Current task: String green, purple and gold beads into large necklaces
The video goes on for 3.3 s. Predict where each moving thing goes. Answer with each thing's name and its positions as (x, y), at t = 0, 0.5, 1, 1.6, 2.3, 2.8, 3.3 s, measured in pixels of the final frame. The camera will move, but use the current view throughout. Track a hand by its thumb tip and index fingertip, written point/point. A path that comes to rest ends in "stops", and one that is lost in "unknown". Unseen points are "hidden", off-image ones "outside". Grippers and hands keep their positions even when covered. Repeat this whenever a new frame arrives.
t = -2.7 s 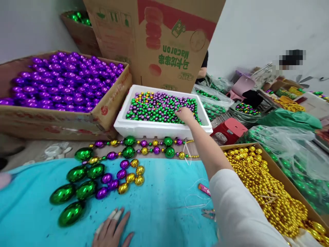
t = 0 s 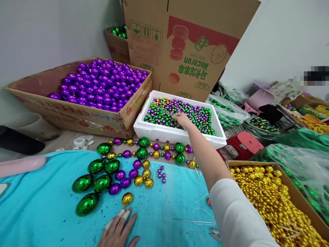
small green beads: hidden hidden hidden (172, 169) (168, 175) stops
right hand: (172, 117)/(172, 119) (168, 119)/(165, 116) (164, 113)/(162, 115) (170, 172)/(167, 169) (182, 134)/(179, 131) (182, 128)/(180, 127) (180, 121)/(180, 123)

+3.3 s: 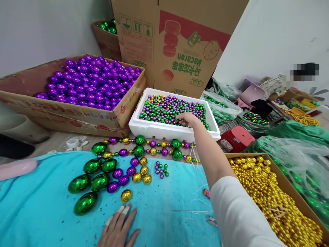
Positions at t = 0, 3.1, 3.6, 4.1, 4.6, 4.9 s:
small gold beads: hidden hidden (155, 97) (160, 105) (170, 114) (170, 116)
right hand: (175, 118)/(176, 120) (147, 104)/(146, 102) (154, 93)/(154, 93) (161, 99)/(158, 99) (168, 112)/(168, 109) (167, 113)/(167, 109)

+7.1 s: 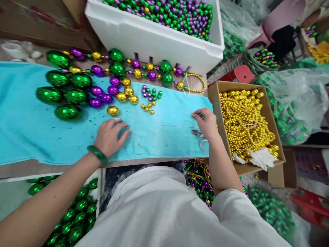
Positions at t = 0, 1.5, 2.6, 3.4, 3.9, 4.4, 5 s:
long beading needle: (174, 126) (138, 120) (162, 110) (165, 112) stops
thin white string: (192, 118) (192, 110) (175, 109) (170, 111) stops
left hand: (129, 129)/(127, 126) (168, 120)/(169, 119) (165, 116)/(164, 114) (168, 119)/(166, 117) stops
right hand: (195, 115)/(192, 114) (197, 107)/(192, 108) (175, 108)/(175, 111) (171, 114)/(172, 116) stops

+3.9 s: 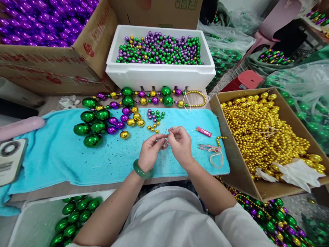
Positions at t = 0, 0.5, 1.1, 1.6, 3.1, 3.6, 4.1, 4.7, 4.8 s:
long beading needle: (166, 132) (165, 132) (165, 133) (162, 141) hidden hidden hidden (166, 131) (161, 128)
thin white string: (169, 131) (169, 131) (169, 132) (170, 134) hidden hidden (177, 131) (175, 131) (177, 126)
pink lighter: (204, 132) (204, 132) (204, 132) (204, 132) (201, 132) (188, 141) stops
right hand: (170, 134)/(170, 135) (169, 134)/(170, 135) (168, 134)/(169, 135) (172, 130)/(171, 130) (206, 134)/(204, 133) (194, 143)/(190, 141) (209, 133)/(204, 131) (179, 131)/(181, 132) (189, 126)/(190, 127)

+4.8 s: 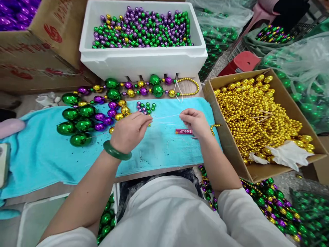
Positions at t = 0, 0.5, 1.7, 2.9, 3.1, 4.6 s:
long beading needle: (149, 121) (114, 126) (161, 127) (166, 116) (167, 117) (158, 121)
thin white string: (166, 118) (177, 107) (194, 108) (191, 106) (194, 105) (188, 107)
single small green bead: hidden hidden hidden (140, 95) (143, 99) (166, 125)
left hand: (151, 121)/(153, 121) (143, 115)/(146, 116) (144, 106)/(147, 104) (139, 91)/(141, 94) (143, 96)/(143, 95) (109, 104)/(117, 103)
right hand: (179, 116)/(181, 117) (209, 100)/(211, 100) (173, 128)/(169, 130) (177, 124)/(175, 125) (177, 124)/(176, 126) (170, 128)/(170, 129)

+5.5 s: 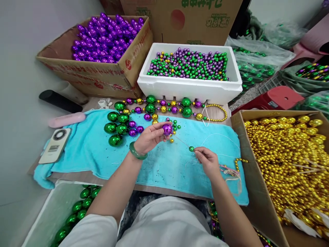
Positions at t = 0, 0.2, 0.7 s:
long beading needle: (184, 143) (185, 145) (201, 141)
single small green bead: (191, 148) (190, 148) (203, 144)
large purple oval bead: (167, 129) (172, 134) (199, 135)
left hand: (165, 131)/(170, 123) (172, 136)/(176, 129) (171, 141)/(172, 140)
right hand: (195, 152)/(194, 152) (194, 152)/(192, 153) (206, 147)/(204, 148)

